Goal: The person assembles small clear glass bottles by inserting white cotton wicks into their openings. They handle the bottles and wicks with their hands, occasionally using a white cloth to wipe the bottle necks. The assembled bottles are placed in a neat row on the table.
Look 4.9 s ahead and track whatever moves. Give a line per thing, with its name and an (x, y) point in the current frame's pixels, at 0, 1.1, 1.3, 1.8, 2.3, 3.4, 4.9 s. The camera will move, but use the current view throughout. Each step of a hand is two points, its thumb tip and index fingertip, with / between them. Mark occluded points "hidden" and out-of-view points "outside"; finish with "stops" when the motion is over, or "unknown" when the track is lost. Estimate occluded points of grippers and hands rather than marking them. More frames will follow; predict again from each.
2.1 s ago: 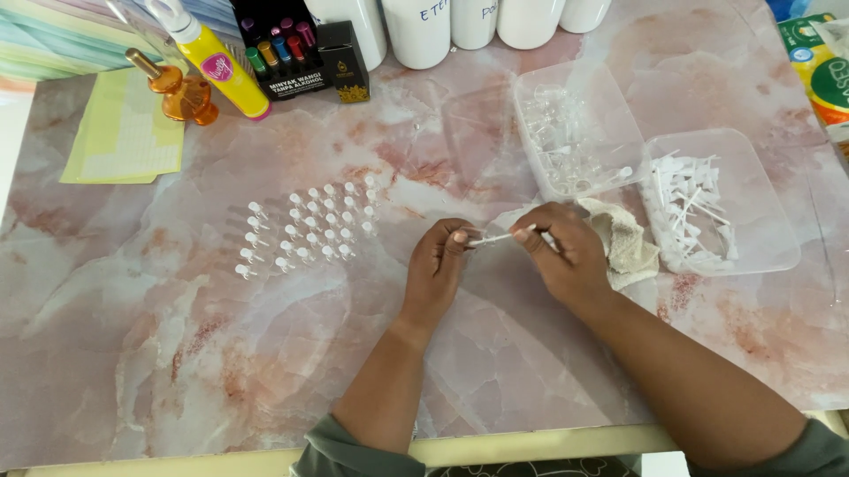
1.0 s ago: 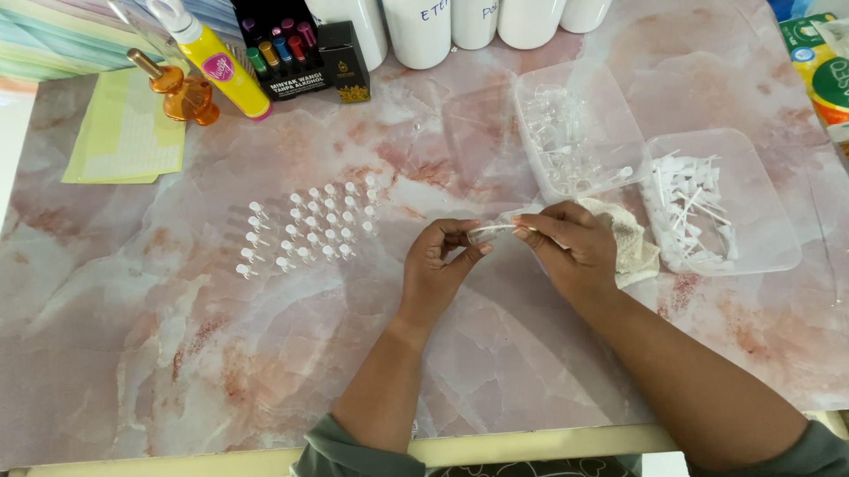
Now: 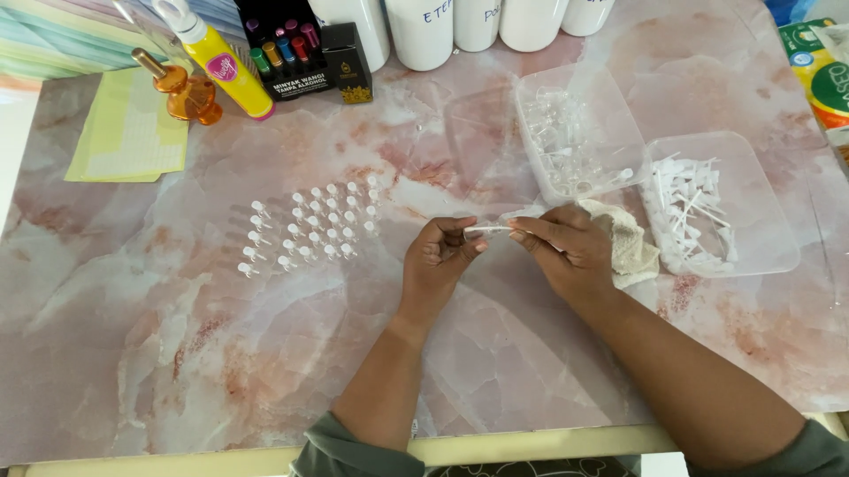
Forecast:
white cotton swab: (495, 229) (507, 236) (510, 236) (491, 235) (503, 233) (503, 244) (505, 247)
left hand: (490, 244)/(477, 221) (498, 249)/(484, 227) (498, 250)/(486, 229) (468, 228)/(476, 230) (494, 245)/(484, 225) (498, 252)/(486, 235) (496, 252)/(486, 234)
right hand: (516, 232)/(515, 218) (520, 230)/(511, 227) (522, 221)/(516, 231) (512, 240)/(506, 226) (514, 226)/(508, 230) (512, 237)/(515, 248) (511, 239)/(509, 237)

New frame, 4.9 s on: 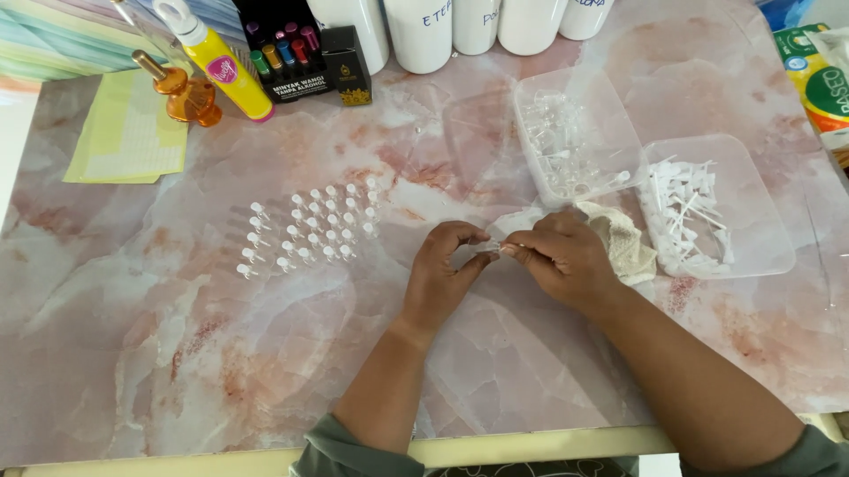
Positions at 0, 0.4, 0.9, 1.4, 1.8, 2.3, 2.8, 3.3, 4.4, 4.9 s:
left hand: (494, 253)/(485, 236) (495, 251)/(485, 234) (491, 248)/(485, 230) (492, 248)/(487, 227) (497, 254)/(476, 215) (491, 253)/(472, 214) (495, 257)/(478, 216) (486, 248)/(466, 210) (492, 253)/(475, 212) (492, 252)/(473, 212)

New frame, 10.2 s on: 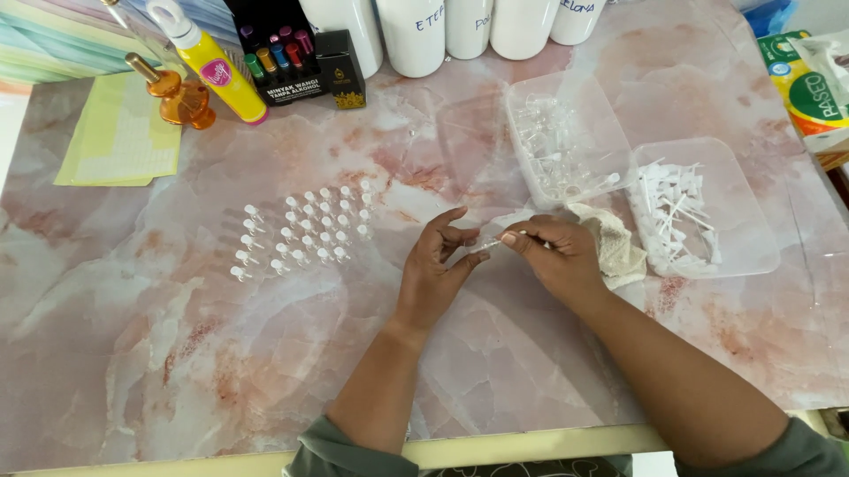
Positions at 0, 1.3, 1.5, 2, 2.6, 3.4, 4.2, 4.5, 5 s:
small clear glass bottle: (480, 244) (463, 236) (460, 232) (467, 238) (472, 243) (473, 250) (474, 251) (478, 247) (459, 227)
white cotton swab: (497, 242) (510, 223) (513, 220) (505, 225) (500, 239) (489, 236) (497, 234) (499, 233) (516, 211)
left hand: (487, 255)/(464, 210) (468, 240)/(468, 220) (465, 236)/(463, 217) (474, 241)/(475, 225) (469, 246)/(480, 230) (481, 253)/(489, 231) (480, 256)/(487, 231) (482, 252)/(491, 229) (467, 243)/(462, 214)
right hand: (504, 234)/(501, 241) (527, 205)/(519, 221) (527, 209)/(525, 215) (514, 221)/(513, 225) (510, 223)/(505, 235) (491, 255)/(478, 239) (499, 259)/(486, 252) (511, 233)/(497, 230) (539, 210)/(521, 205)

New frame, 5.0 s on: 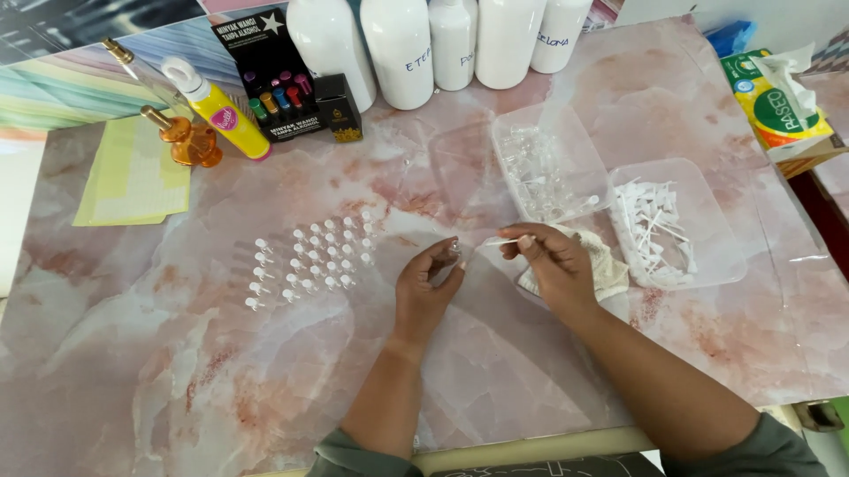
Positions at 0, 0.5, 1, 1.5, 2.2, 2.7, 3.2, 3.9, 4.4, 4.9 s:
off-white cloth: (598, 266) (598, 266) (577, 251) (498, 283) (526, 290) (487, 304) (473, 298) (483, 289) (482, 288) (497, 291)
left hand: (461, 267)/(454, 240) (458, 264)/(448, 242) (468, 270)/(457, 246) (495, 284)/(459, 244) (459, 260)/(471, 236) (491, 298)/(493, 266) (478, 284)/(488, 277) (473, 282)/(487, 270) (473, 284)/(490, 261) (485, 283)/(489, 267)
right hand: (523, 236)/(507, 231) (505, 274)/(487, 265) (543, 285)/(545, 280) (505, 271)/(499, 263) (535, 289)/(531, 276) (526, 279)/(521, 270) (493, 282)/(487, 276) (495, 272)/(493, 264) (501, 264)/(497, 256) (508, 257)/(509, 248)

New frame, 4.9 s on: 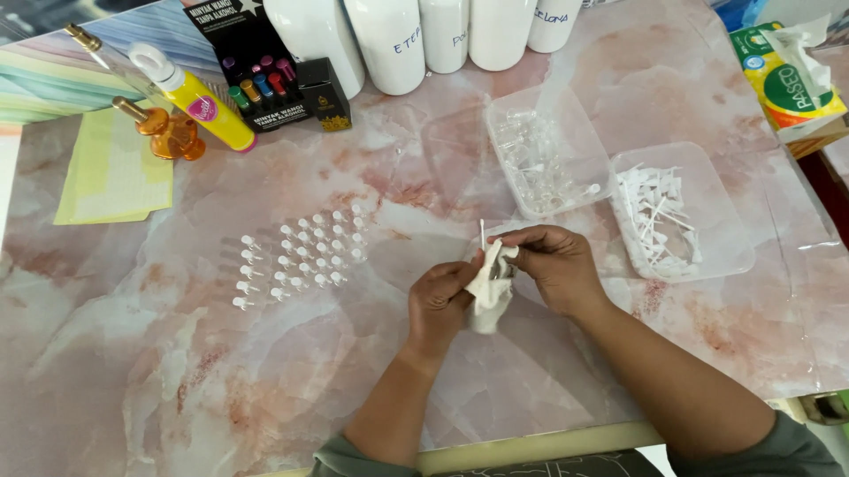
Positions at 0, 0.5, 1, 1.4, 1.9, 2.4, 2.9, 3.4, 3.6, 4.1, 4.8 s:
small clear glass bottle: hidden hidden hidden hidden (495, 268) (571, 235) (474, 254) (464, 256) stops
off-white cloth: (491, 285) (479, 274) (471, 296) (486, 281) (475, 255) (582, 293) (608, 271) stops
left hand: (478, 277)/(482, 260) (472, 262)/(472, 242) (457, 269)/(468, 282) (468, 287)/(475, 263) (471, 282)/(468, 263) (584, 316)/(577, 243) (470, 271)/(449, 251) (458, 274)/(435, 224) (455, 282)/(427, 226) (699, 182)/(667, 193) (718, 222)/(660, 204)
right hand: (501, 250)/(502, 240) (489, 258)/(492, 249) (485, 273)/(481, 260) (496, 249)/(500, 231) (494, 273)/(491, 249) (571, 250)/(589, 228) (478, 269)/(477, 227) (467, 269)/(466, 216) (474, 268)/(467, 211) (665, 232)/(660, 222) (680, 203)/(668, 190)

